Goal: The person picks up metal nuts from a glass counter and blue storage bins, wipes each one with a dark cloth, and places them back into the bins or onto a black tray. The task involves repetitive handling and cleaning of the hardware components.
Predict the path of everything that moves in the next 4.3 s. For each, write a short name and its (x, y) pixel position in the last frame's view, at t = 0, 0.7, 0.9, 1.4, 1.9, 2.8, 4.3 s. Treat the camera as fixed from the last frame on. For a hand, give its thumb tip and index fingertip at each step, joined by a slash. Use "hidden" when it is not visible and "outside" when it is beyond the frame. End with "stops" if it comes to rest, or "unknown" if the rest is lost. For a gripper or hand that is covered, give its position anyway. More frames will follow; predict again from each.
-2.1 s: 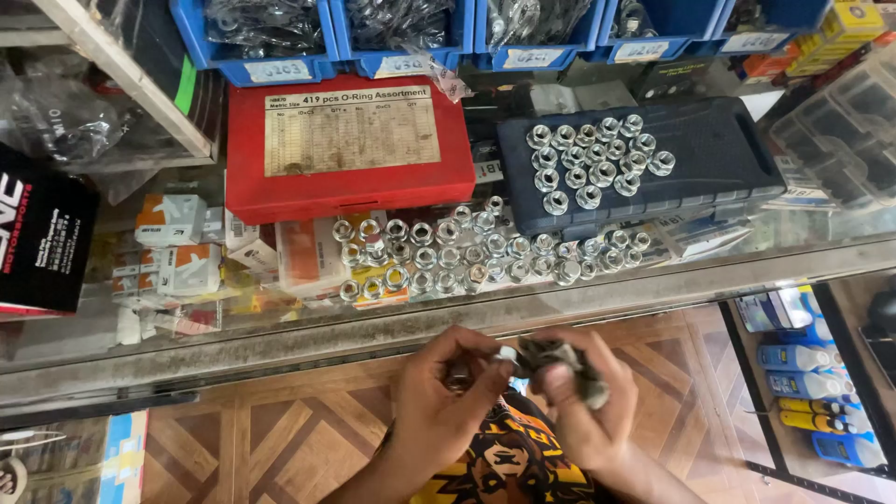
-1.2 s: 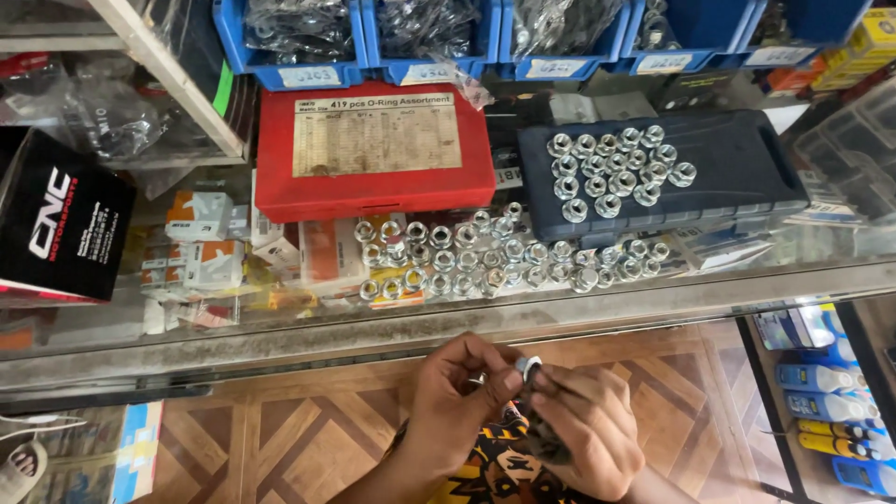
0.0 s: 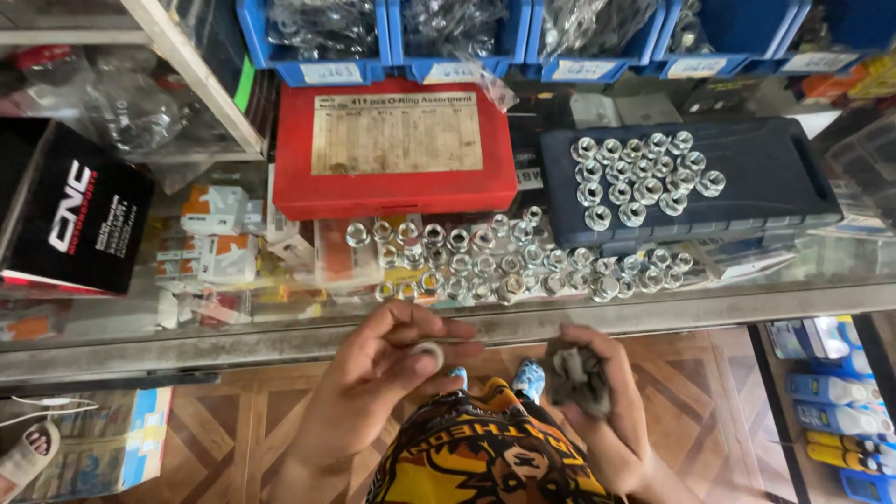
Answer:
dark cloth: (575, 375) (566, 437) (580, 424) (592, 402) (578, 390) (791, 321) (770, 17)
silver flange nut: (427, 356) (540, 378) (538, 374) (547, 375) (474, 331) (352, 258) (367, 244)
left hand: (431, 356)/(439, 333) (540, 382)/(549, 367) (537, 386)/(541, 362) (540, 404)/(547, 353) (552, 421)/(552, 383) (355, 271)/(342, 249) unknown
right hand: (569, 408)/(571, 333) (535, 398)/(551, 395) (536, 389)/(557, 386) (586, 425)/(608, 378) (563, 387)/(591, 365) (782, 303)/(804, 292) (736, 17)/(744, 8)

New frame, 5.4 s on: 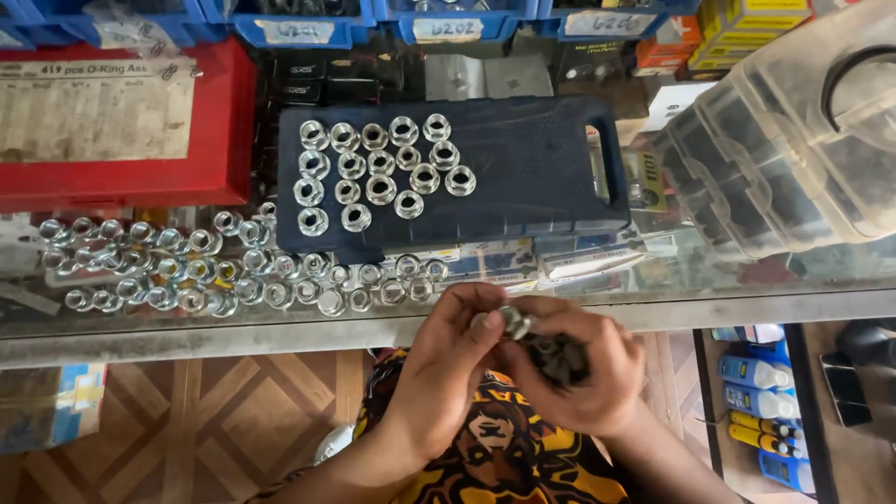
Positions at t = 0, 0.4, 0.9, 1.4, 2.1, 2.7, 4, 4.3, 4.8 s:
dark cloth: (557, 358) (579, 343) (530, 328) (594, 298) (543, 356) (561, 347) (576, 326) (532, 340) (478, 117)
silver flange nut: (512, 323) (512, 318) (503, 315) (509, 323) (503, 312) (505, 311) (514, 327) (494, 298) (454, 128)
silver flange nut: hidden (459, 323) hidden hidden hidden hidden hidden hidden (461, 347)
left hand: (487, 319)/(499, 300) (496, 316)/(501, 307) (495, 324)/(509, 306) (494, 326)/(515, 307) (493, 321)/(507, 299) (502, 325)/(510, 301) (504, 334)/(503, 339) (479, 327)/(483, 308) (477, 356)/(473, 336)
right hand: (509, 341)/(541, 325) (522, 339)/(544, 306) (524, 337)/(511, 289) (564, 288)/(575, 266) (537, 350)/(533, 314) (556, 354)/(551, 316) (543, 327)/(547, 291) (501, 336)/(515, 298) (467, 143)/(463, 102)

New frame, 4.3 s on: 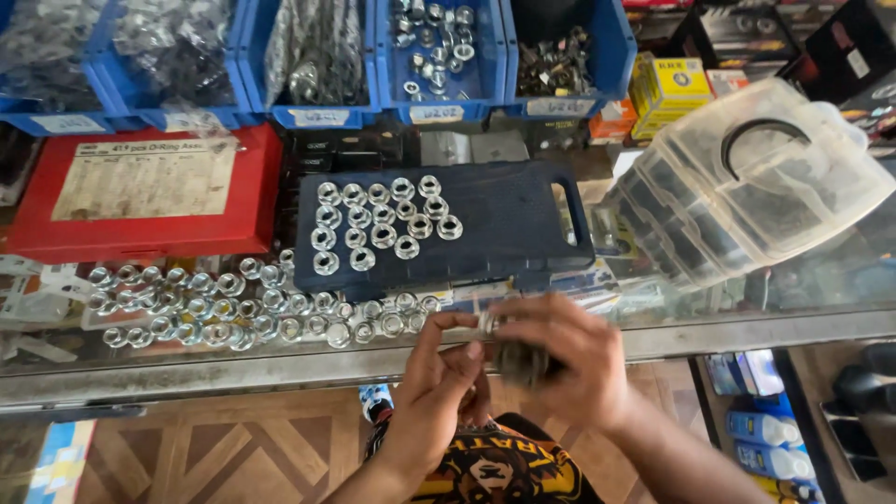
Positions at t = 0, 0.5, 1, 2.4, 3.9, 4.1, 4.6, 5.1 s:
dark cloth: (521, 358) (473, 180) (531, 381) (543, 379) (544, 387) (565, 411) (579, 351) (552, 381)
silver flange nut: (489, 325) (454, 189) (455, 179) stops
silver flange nut: hidden (463, 376) hidden (506, 356) (520, 356) (539, 380) (506, 336) (389, 327)
left hand: (477, 353)/(480, 337) (477, 384)/(473, 367) (490, 385)/(500, 363) (509, 368)/(509, 337) (521, 376)/(512, 343) (544, 402)/(535, 363) (520, 358)/(511, 314) (509, 359)/(521, 329)
right hand: (494, 358)/(504, 321) (465, 201)/(461, 169) (533, 386)/(515, 310) (531, 377)/(529, 354) (528, 392)/(524, 357) (553, 382)/(530, 366) (579, 337)/(575, 316) (532, 364)/(534, 345)

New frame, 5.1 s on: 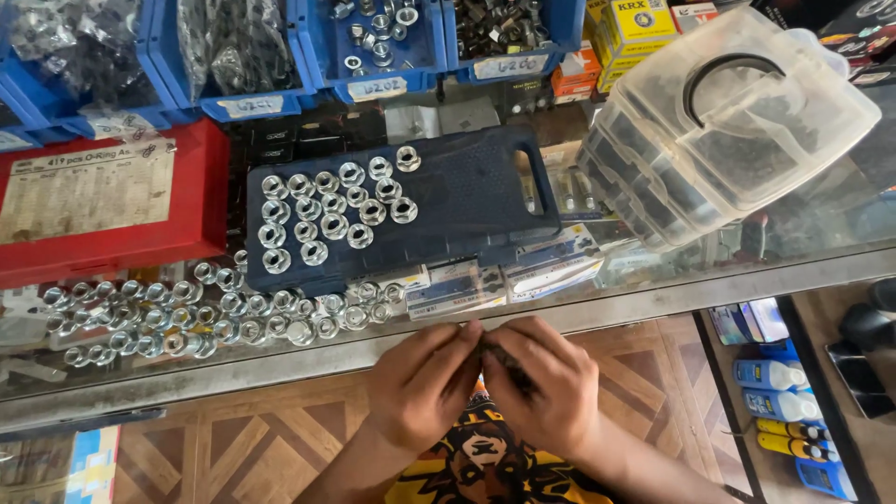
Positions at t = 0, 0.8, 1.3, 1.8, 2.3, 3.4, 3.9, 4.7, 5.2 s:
dark cloth: (512, 371) (581, 289) (543, 256) (466, 130) outside (470, 276) (475, 290) (476, 283) (493, 285)
silver flange nut: (325, 338) (44, 355) outside (21, 346) stops
silver flange nut: hidden hidden hidden hidden outside (424, 261) (448, 283) (481, 259) (483, 265)
left hand: (469, 351)/(473, 320) (153, 338)/(122, 325) (56, 379)/(33, 383) (92, 376)/(86, 359) (237, 343)/(221, 322) (402, 273)/(414, 234) (445, 289)/(459, 275) (450, 293)/(457, 273) (454, 304)/(457, 278)
right hand: (492, 355)/(492, 335) (572, 276)/(577, 269) (507, 258)/(510, 244) (375, 34)/(375, 18) (327, 5)/outside (466, 289)/(477, 247) (475, 286)/(457, 255) (476, 262)/(480, 243) (487, 276)/(488, 247)

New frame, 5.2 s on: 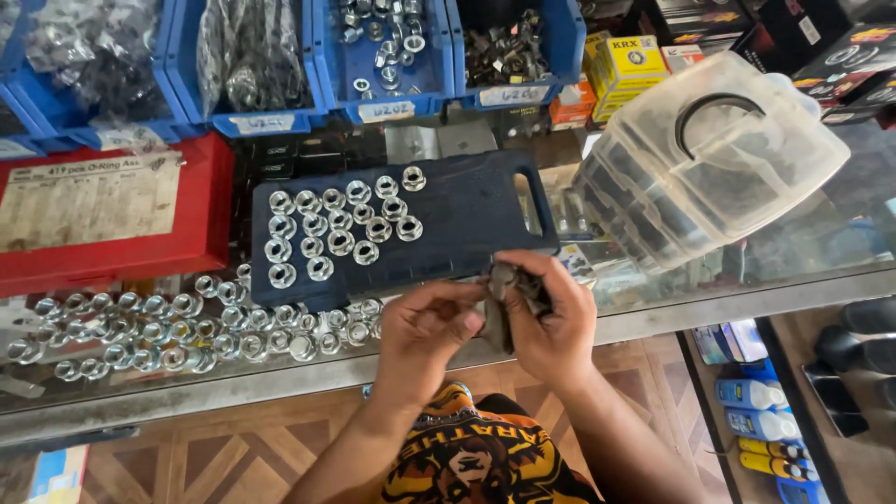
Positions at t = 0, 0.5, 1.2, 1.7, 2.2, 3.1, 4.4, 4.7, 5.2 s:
dark cloth: (514, 297) (520, 297) (517, 298) (505, 299) (519, 282) (517, 292) (526, 316) stops
silver flange nut: (501, 277) (442, 251) (457, 263) (475, 285) (482, 293) (474, 289) (426, 204) stops
left hand: (473, 315)/(475, 290) (457, 287)/(456, 286) (459, 276)/(448, 252) (471, 315)/(473, 282) (478, 312)/(478, 292) (472, 305)/(483, 283) (411, 42)/(403, 36) (404, 65)/(404, 51) (410, 43)/(406, 29)
right hand: (507, 288)/(509, 259) (521, 280)/(527, 255) (517, 265)/(530, 248) (505, 314)/(493, 266) (515, 284)/(516, 250) (514, 291)/(517, 255) (498, 306)/(514, 282) stops

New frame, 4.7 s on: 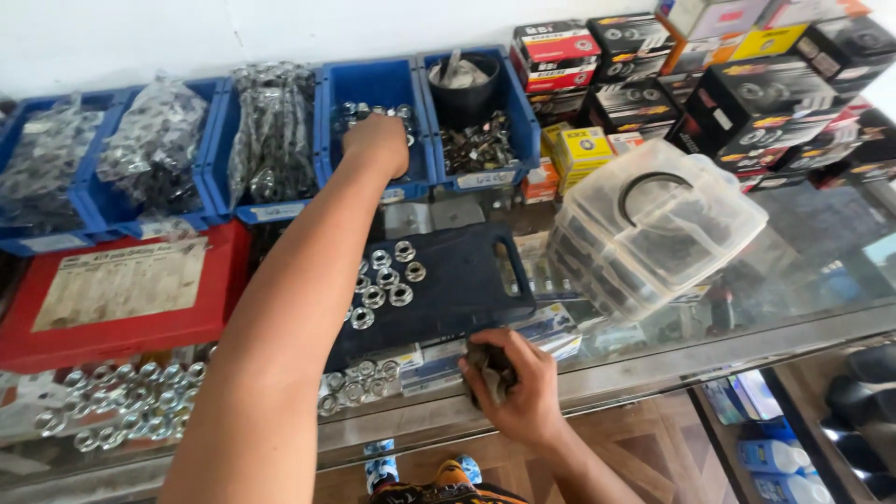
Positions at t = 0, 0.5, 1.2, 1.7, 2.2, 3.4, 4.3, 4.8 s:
dark cloth: (489, 370) (488, 372) (479, 365) (481, 350) (488, 358) (477, 354) (493, 356) (493, 361)
silver flange nut: hidden hidden (429, 331) (454, 360) (458, 367) (446, 359) (423, 298) (421, 278)
left hand: (388, 160)/(388, 149) (390, 144)/(386, 134) (410, 336)/(425, 341) (435, 350)/(452, 375) (450, 363)/(460, 370) (449, 374)/(443, 337) (425, 310)/(420, 286) (420, 292)/(414, 274)
right hand: (465, 360)/(477, 338) (465, 363)/(476, 341) (469, 363)/(473, 334) (477, 345)/(478, 320) (471, 347)/(475, 334) (458, 366)/(461, 329) (483, 346)/(482, 329) (484, 352)/(483, 332)

